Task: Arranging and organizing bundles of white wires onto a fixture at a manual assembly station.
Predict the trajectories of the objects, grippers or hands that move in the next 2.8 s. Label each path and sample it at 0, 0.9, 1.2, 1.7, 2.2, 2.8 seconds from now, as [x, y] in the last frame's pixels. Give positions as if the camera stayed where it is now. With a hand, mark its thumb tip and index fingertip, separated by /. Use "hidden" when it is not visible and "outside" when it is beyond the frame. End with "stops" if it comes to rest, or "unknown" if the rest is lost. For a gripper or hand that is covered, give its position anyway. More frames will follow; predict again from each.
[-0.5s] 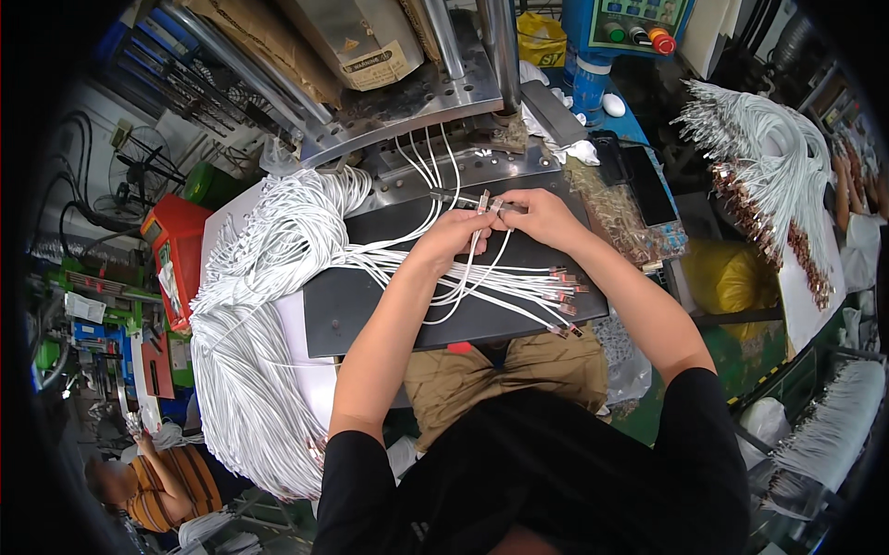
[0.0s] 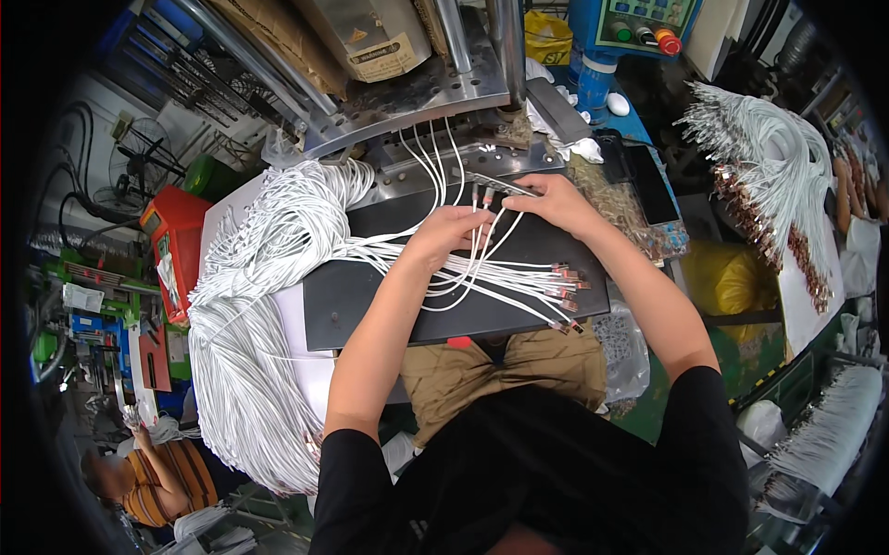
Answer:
metal fixture bar: [503, 185] [502, 203] [497, 208] [497, 208] [497, 208] [472, 189]
four white cables with copper plugs: [472, 258] [482, 267] [486, 276] [486, 276] [486, 276] [479, 237]
bunch of four white cables: [440, 169] [440, 169] [440, 169] [411, 174] hidden hidden
left hand: [487, 211]/[494, 221] [484, 219]/[483, 231] [438, 178]/[429, 182] [423, 171]/[440, 180] [298, 247]/[303, 270] [502, 263]/[491, 259]
right hand: [509, 202]/[510, 190] [518, 225]/[517, 205] [516, 188]/[514, 173] [464, 88]/[465, 72] [500, 153]/[499, 145] [520, 179]/[518, 172]

